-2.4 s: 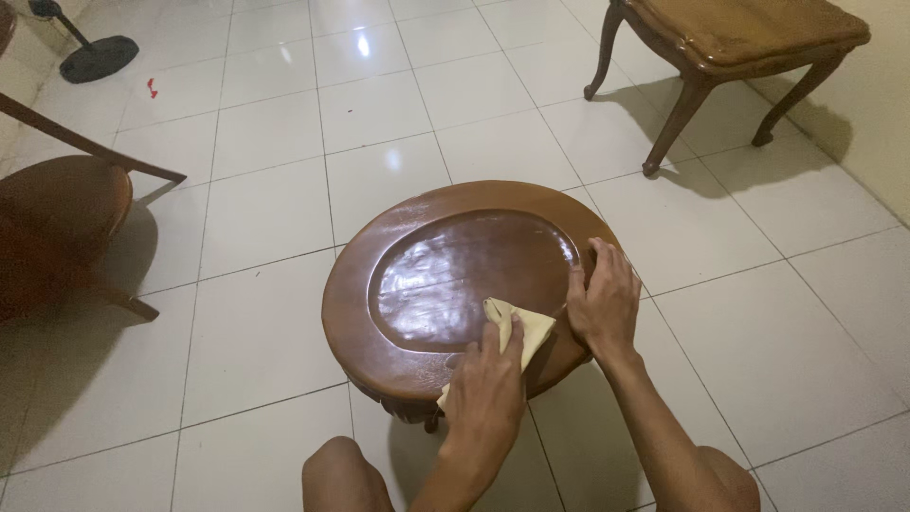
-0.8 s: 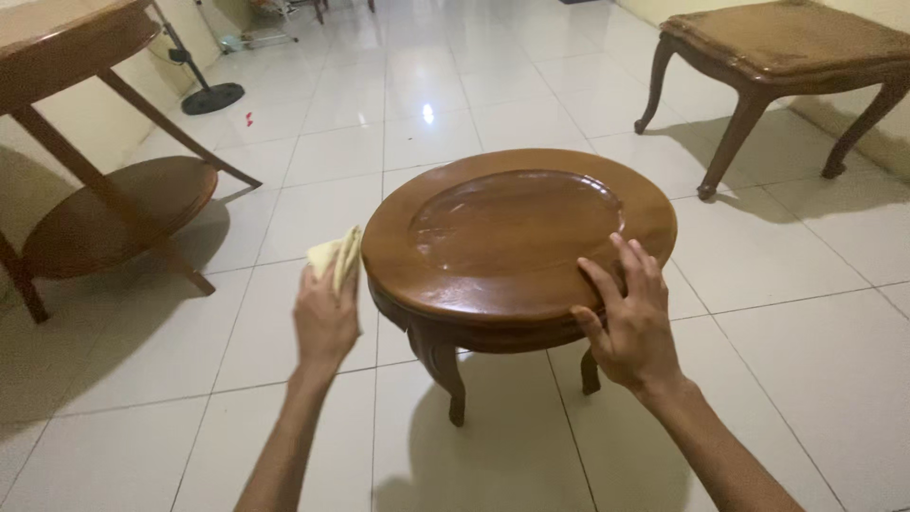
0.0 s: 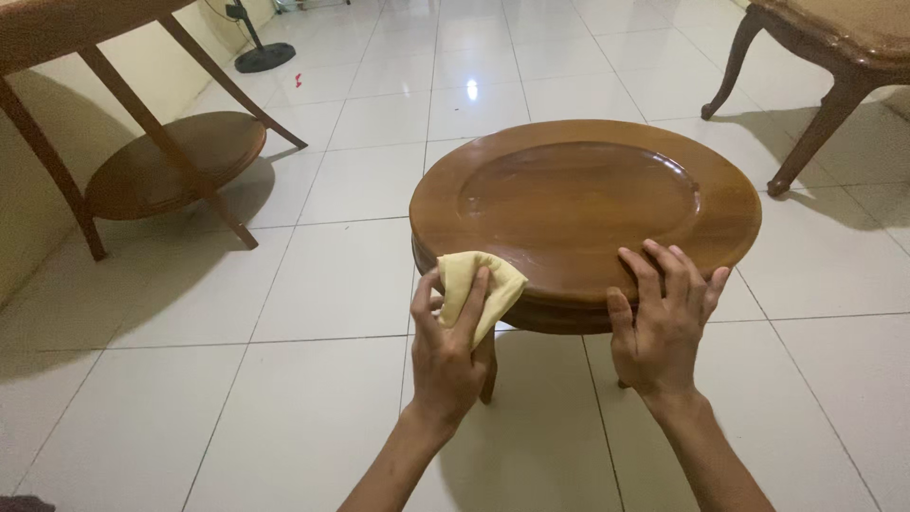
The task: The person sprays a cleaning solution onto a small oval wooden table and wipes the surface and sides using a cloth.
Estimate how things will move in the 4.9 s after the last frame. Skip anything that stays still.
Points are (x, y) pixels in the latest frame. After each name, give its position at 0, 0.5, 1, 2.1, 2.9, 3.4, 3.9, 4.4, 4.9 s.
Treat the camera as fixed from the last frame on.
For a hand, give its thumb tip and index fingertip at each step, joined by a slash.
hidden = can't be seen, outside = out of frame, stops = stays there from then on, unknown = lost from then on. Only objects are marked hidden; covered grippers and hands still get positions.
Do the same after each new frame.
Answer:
yellow cleaning cloth: (478, 289) (471, 289) (362, 241) (429, 305) (389, 257) (440, 319) (399, 277) (397, 274) (378, 257)
left hand: (488, 314)/(481, 270) (465, 308)/(481, 275) (382, 255)/(369, 218) (432, 327)/(441, 298) (398, 270)/(391, 239) (452, 343)/(445, 310) (406, 300)/(412, 273) (408, 291)/(403, 260) (389, 265)/(382, 237)
right hand: (610, 291)/(625, 254) (604, 299)/(622, 259) (605, 298)/(624, 260) (602, 301)/(622, 261) (470, 351)/(472, 303) (486, 350)/(488, 324) (488, 350)/(486, 322) (487, 351)/(483, 320) (523, 357)/(523, 309)

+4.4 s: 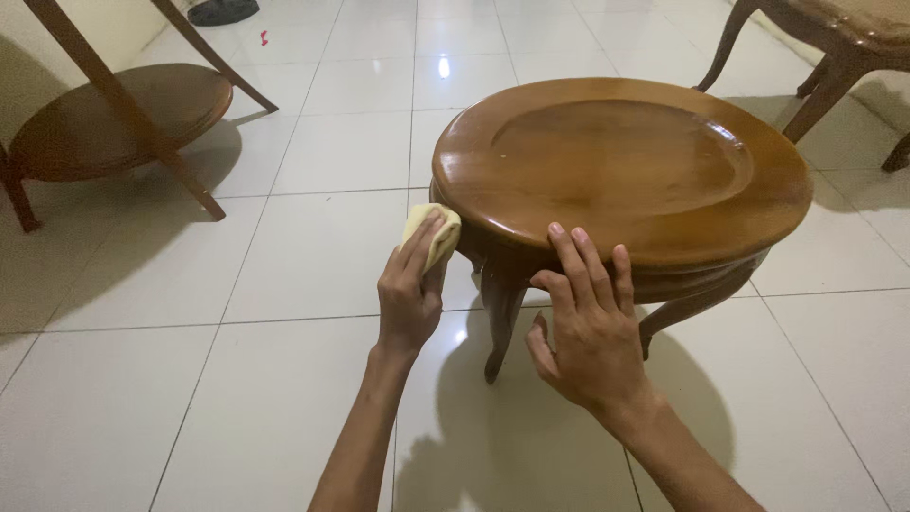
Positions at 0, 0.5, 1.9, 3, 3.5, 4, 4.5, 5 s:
yellow cleaning cloth: (431, 235) (410, 215) (484, 303) (476, 340) (485, 326) (485, 349) (494, 345) (491, 362)
left hand: (441, 253)/(439, 218) (424, 223)/(415, 192) (505, 326)/(503, 297) (482, 366)/(489, 334) (489, 347)/(504, 328) (491, 370)/(503, 348) (492, 367)/(511, 337) (487, 392)/(504, 355)
right hand: (540, 315)/(539, 279) (578, 320)/(588, 265) (581, 324)/(589, 267) (580, 324)/(586, 271) stops

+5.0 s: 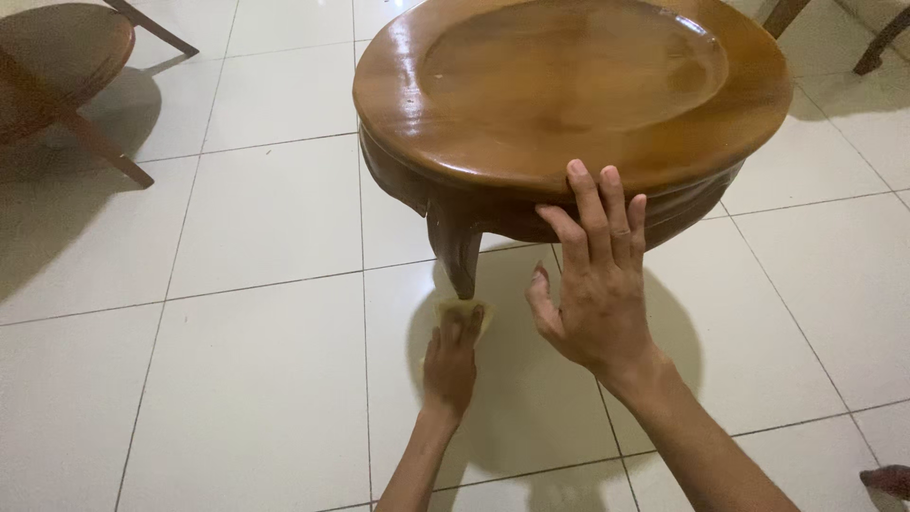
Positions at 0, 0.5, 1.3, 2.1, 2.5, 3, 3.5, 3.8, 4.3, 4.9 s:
yellow cleaning cloth: (464, 317) (407, 295) (438, 309) (446, 314) (446, 337) (466, 310) (456, 350) (466, 350) (461, 338) (481, 271)
left hand: (462, 349)/(477, 309) (426, 301)/(411, 272) (449, 318)/(438, 295) (456, 328)/(453, 306) (456, 362)/(453, 332) (467, 333)/(482, 296) (458, 376)/(464, 338) (465, 377)/(475, 343) (462, 370)/(472, 335) (466, 319)/(484, 286)
right hand: (545, 267)/(546, 210) (547, 268)/(550, 213) (546, 269)/(548, 212) (547, 268)/(549, 212) (547, 269)/(549, 212) (543, 268)/(547, 209) (542, 268)/(543, 210) (544, 268)/(544, 207) (542, 279)/(545, 222) (548, 362)/(570, 306)

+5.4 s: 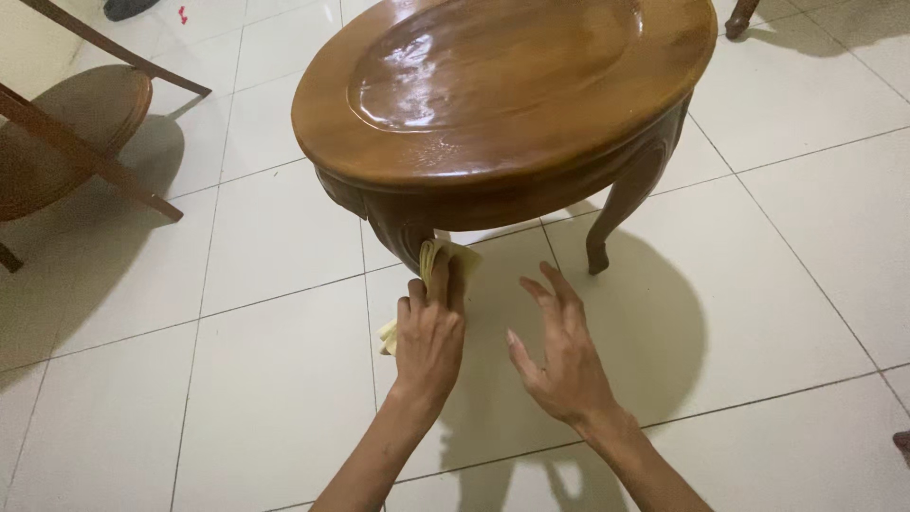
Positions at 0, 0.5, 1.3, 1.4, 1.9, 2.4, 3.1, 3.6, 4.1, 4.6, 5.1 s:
yellow cleaning cloth: (444, 273) (438, 254) (447, 270) (449, 271) (470, 305) (452, 296) (454, 241) (489, 257) (406, 232) (536, 239) (417, 228)
left hand: (439, 314)/(445, 265) (439, 302)/(441, 289) (443, 314)/(456, 264) (444, 315)/(457, 266) (464, 330)/(473, 297) (464, 327)/(465, 285) (481, 288)/(475, 229) (484, 294)/(500, 247) (442, 272)/(423, 214) (534, 281)/(553, 232) (450, 275)/(429, 209)
right hand: (510, 338)/(528, 281) (516, 323)/(538, 262) (518, 326)/(545, 262) (518, 325)/(541, 260) (533, 334)/(551, 272) (558, 288)/(595, 228) (603, 202)/(604, 117) (600, 211)/(573, 129) (605, 214)/(582, 131) (602, 213)/(577, 130) (623, 196)/(604, 120)

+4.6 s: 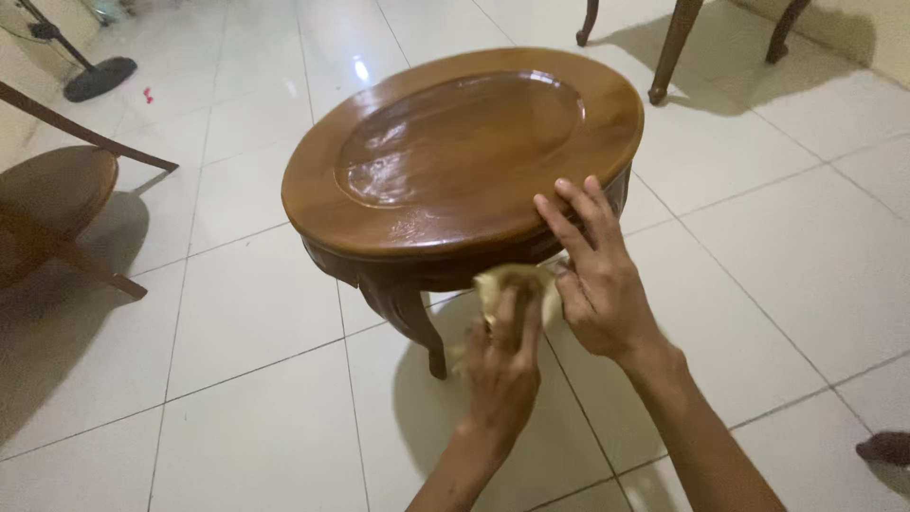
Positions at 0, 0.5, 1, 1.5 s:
yellow cleaning cloth: (513, 296) (404, 296) (447, 289) (514, 292)
left hand: (515, 334)/(528, 289) (437, 337)/(415, 278) (481, 323)/(468, 271) (509, 327)/(524, 279)
right hand: (569, 272)/(541, 204) (586, 255)/(562, 194) (593, 245)/(573, 186) (596, 250)/(567, 188)

